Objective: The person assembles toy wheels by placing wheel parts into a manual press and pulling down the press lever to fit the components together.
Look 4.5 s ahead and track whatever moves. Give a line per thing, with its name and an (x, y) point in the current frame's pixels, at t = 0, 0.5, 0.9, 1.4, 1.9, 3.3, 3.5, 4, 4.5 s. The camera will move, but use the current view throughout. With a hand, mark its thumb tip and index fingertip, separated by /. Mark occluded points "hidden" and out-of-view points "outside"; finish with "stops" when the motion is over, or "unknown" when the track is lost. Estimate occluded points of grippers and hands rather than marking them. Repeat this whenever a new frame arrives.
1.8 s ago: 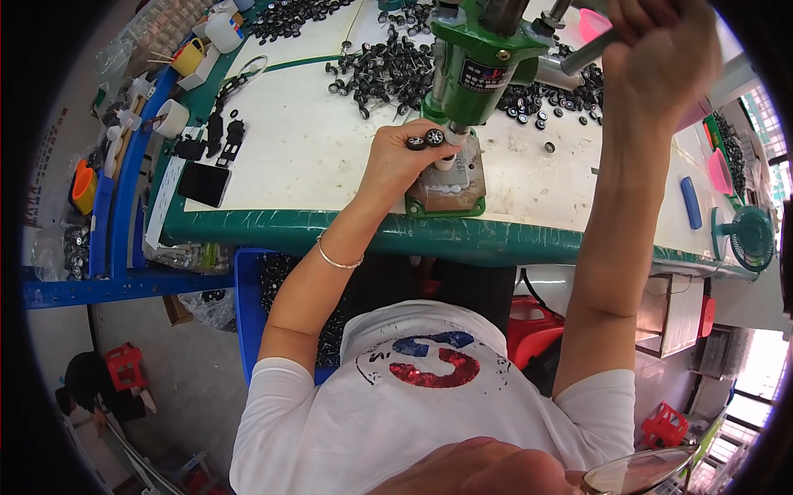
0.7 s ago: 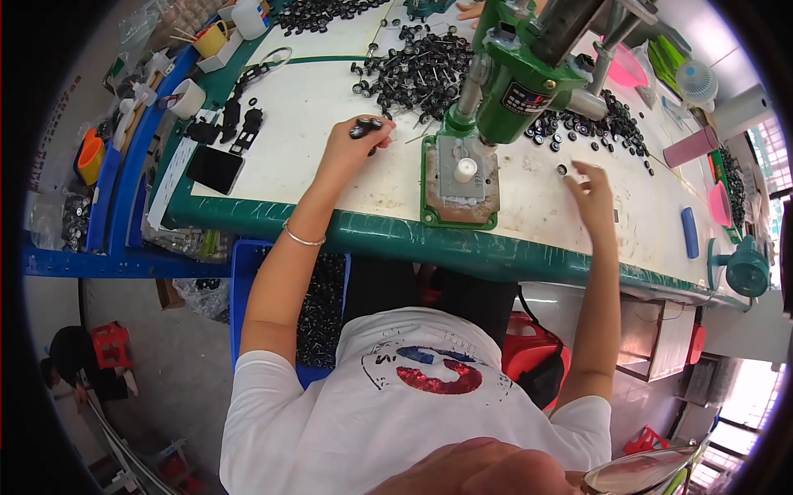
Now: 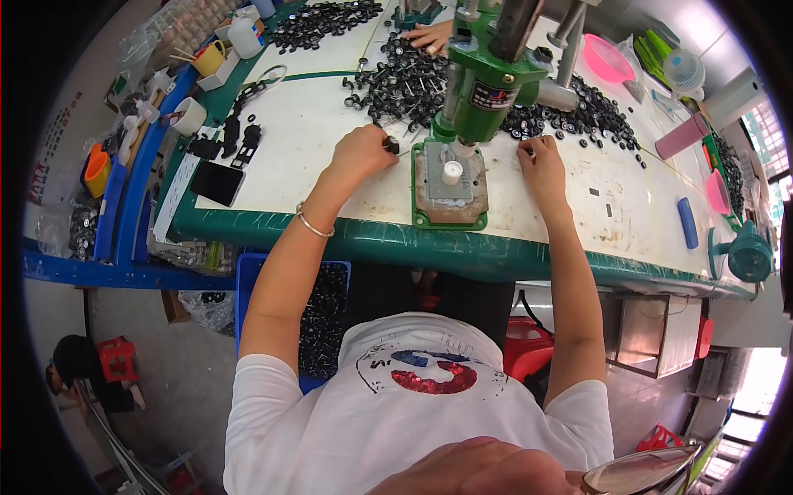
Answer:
metal press lever: (571, 52) (571, 52) (571, 52) (571, 52) (571, 52) (560, 46) (567, 54) (571, 61) (583, 71)
bunch of black wheel-and-axle assemblies: (389, 145) (374, 129) (390, 39) (343, 99) (365, 145) (427, 146) (421, 155) stops
black toy wheel: (528, 151) (534, 152) (529, 153) (540, 161) (478, 155) (450, 171) stops
black wheel with metal axle: hidden hidden hidden hidden (389, 142) (453, 148) (455, 153) stops
left hand: (389, 159)/(379, 152) (393, 145)/(381, 146) (414, 45)/(408, 51) (371, 104)/(365, 105) (388, 152)/(377, 148) (467, 157)/(462, 149) (461, 163)/(459, 152) (458, 165)/(456, 155) (458, 166)/(454, 160)
right hand: (521, 152)/(523, 145) (529, 154)/(529, 148) (528, 156)/(529, 151) (532, 160)/(533, 151) (487, 150)/(480, 145) outside outside unknown

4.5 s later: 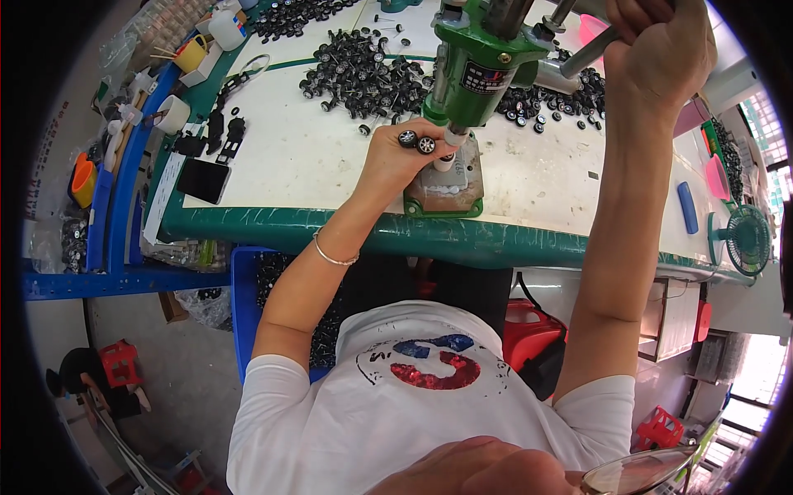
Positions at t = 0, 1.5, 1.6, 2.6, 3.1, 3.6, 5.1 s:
metal press lever: (592, 51) (568, 25) (569, 26) (573, 31) (573, 31) (573, 31) (601, 66)
bunch of black wheel-and-axle assemblies: (416, 142) (341, 143) (335, 145) (342, 139) (377, 136) (390, 138) (412, 142)
black wheel with metal axle: (450, 142) (358, 133) (358, 133) hidden hidden hidden hidden
black toy wheel: hidden hidden hidden (491, 128) (478, 132) (445, 152) (443, 158)
black wheel with metal axle: hidden hidden hidden hidden (412, 126) (435, 132) (447, 140)
left hand: (452, 151)/(447, 145) (351, 119)/(353, 118) (349, 117)/(351, 117) (371, 127)/(374, 126) (419, 136)/(411, 131) (432, 144)/(430, 138) (450, 150)/(446, 140)

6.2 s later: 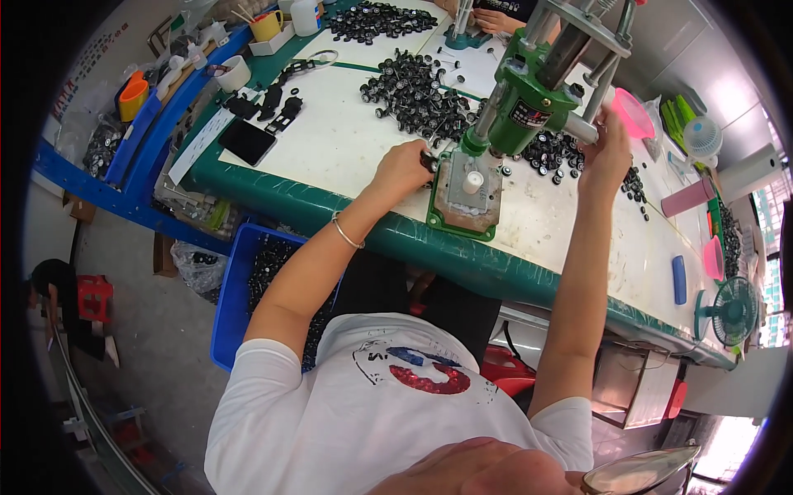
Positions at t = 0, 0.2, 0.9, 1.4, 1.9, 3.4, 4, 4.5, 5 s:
black toy wheel: hidden (555, 177) (549, 191) (549, 193) (549, 190) (540, 186) (531, 188) (524, 193) (511, 197)
black wheel with metal axle: hidden hidden hidden hidden hidden (376, 206) (376, 206) (367, 212) (360, 191)
left hand: (431, 172)/(422, 157) (414, 173)/(410, 158) (299, 201)/(303, 184) (476, 124)/(478, 107) (436, 143)/(437, 131) (409, 146)/(408, 140) (408, 153)/(408, 147) (383, 210)/(383, 196) (373, 171)/(370, 168)
right hand: (613, 116)/(602, 105) (568, 170)/(562, 168) (553, 187)/(546, 186) (552, 189)/(545, 190) (553, 188)/(545, 188) (533, 189)/(537, 184) (532, 190)/(532, 186) (528, 192)/(526, 186) (514, 195)/(511, 188)

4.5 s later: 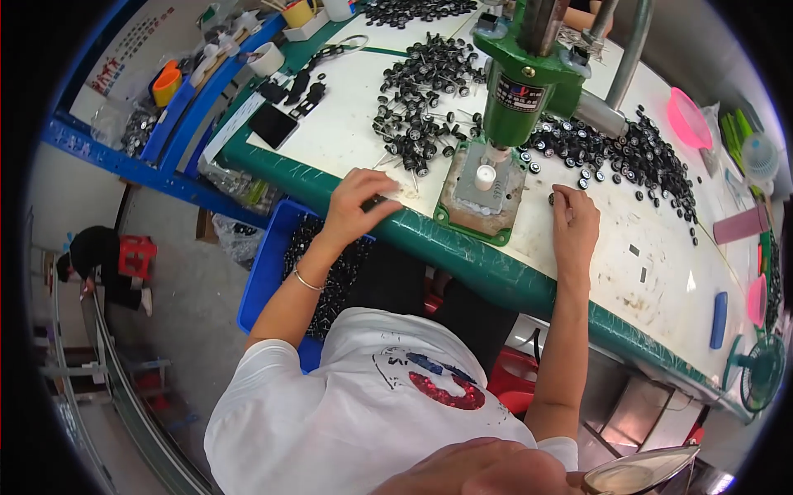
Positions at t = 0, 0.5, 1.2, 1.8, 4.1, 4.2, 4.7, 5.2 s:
metal press lever: (631, 56) (631, 56) (631, 56) (631, 56) (633, 77) (622, 71) (622, 64) (641, 89)
black toy wheel: (554, 198) (536, 200) (488, 178) (492, 178) (486, 179) hidden hidden hidden
black wheel with metal axle: (370, 203) (366, 181) (361, 153) (414, 149) (490, 162) (490, 162) (436, 140) (401, 163)
left hand: (395, 201)/(395, 187) (390, 160)/(388, 157) (363, 157)/(373, 146) (412, 164)/(423, 154) (494, 172)/(498, 165) (497, 174)/(501, 162) (469, 157)/(468, 148) (425, 173)/(407, 174)
right hand: (559, 197)/(559, 190) (542, 198)/(538, 191) (490, 178)/(494, 172) (484, 183)/(484, 171) unknown

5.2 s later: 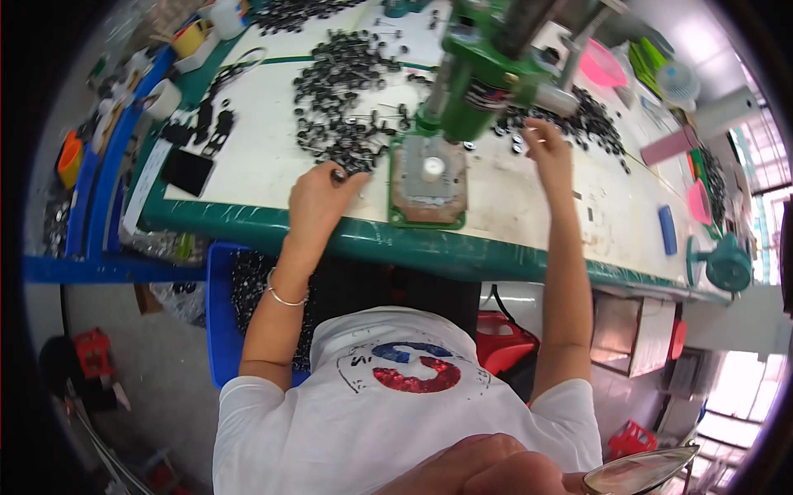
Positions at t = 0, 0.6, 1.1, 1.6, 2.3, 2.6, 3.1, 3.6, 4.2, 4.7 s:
metal press lever: (575, 59) (575, 59) (575, 59) (575, 59) (582, 56) (587, 69) (584, 72) (595, 101) (594, 58) (573, 60)
black wheel with metal axle: (338, 176) (327, 167) (366, 172) (402, 161) (412, 156) (409, 159) (405, 160) (407, 167) (390, 154) (347, 178)
black toy wheel: hidden (516, 144) (431, 165) (434, 169) (434, 169) (434, 169) (434, 169) hidden hidden hidden
black wheel with metal axle: hidden (344, 159) (395, 154) (442, 148) (445, 146) (443, 151) (439, 152) (414, 146) (385, 141) (356, 182)
left hand: (362, 178)/(343, 183) (346, 172)/(345, 174) (393, 169)/(392, 161) (440, 162)/(438, 151) (447, 160)/(450, 147) (445, 163)/(449, 150) (438, 165)/(442, 153) (436, 165)/(436, 153) (417, 151)/(420, 144) (377, 182)/(369, 176)
right hand: (527, 132)/(529, 122) (518, 144)/(515, 140) (438, 158)/(435, 150) (472, 135)/(466, 126) outside unknown

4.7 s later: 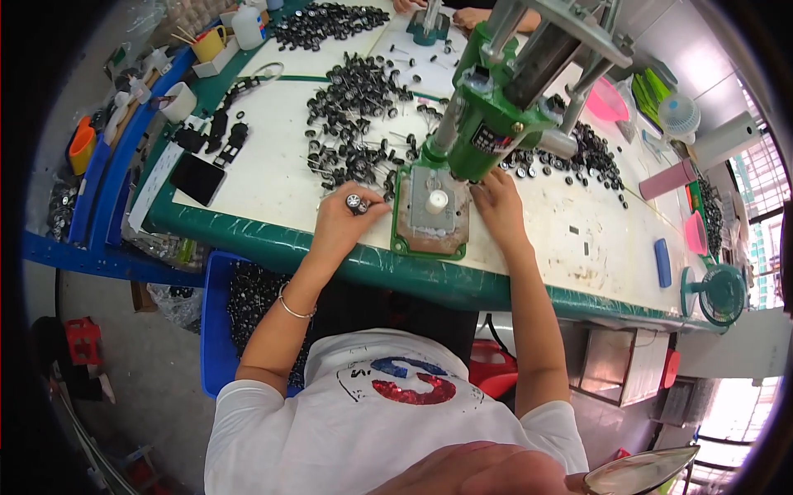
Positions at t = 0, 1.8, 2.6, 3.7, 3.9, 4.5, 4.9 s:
metal press lever: (579, 99) (588, 99) (596, 141) (580, 99) stops
black wheel with metal axle: (354, 202) (403, 173) (400, 182) (356, 199) (367, 194) (356, 163) (358, 174)
black wheel with metal axle: (363, 207) (417, 181) (415, 187) (368, 195) (380, 194) (380, 179) (380, 168)
black toy wheel: (477, 182) (442, 199) (442, 199) hidden hidden hidden hidden
black wheel with metal axle: hidden hidden hidden hidden hidden (390, 167) (420, 178)
black toy wheel: hidden hidden hidden hidden hidden (494, 170) (442, 194)
left hand: (383, 208)/(376, 202) (453, 190)/(454, 184) (448, 193)/(447, 185) (383, 203)/(380, 206) (388, 196)/(382, 190) (385, 176)/(389, 167) (410, 188)/(410, 179)
right hand: (477, 188)/(477, 177) (620, 64)/(598, 50) (716, 83)/(688, 105) (564, 122)/(552, 124) (516, 162)/(515, 163) (493, 175)/(496, 162) (440, 208)/(438, 185)

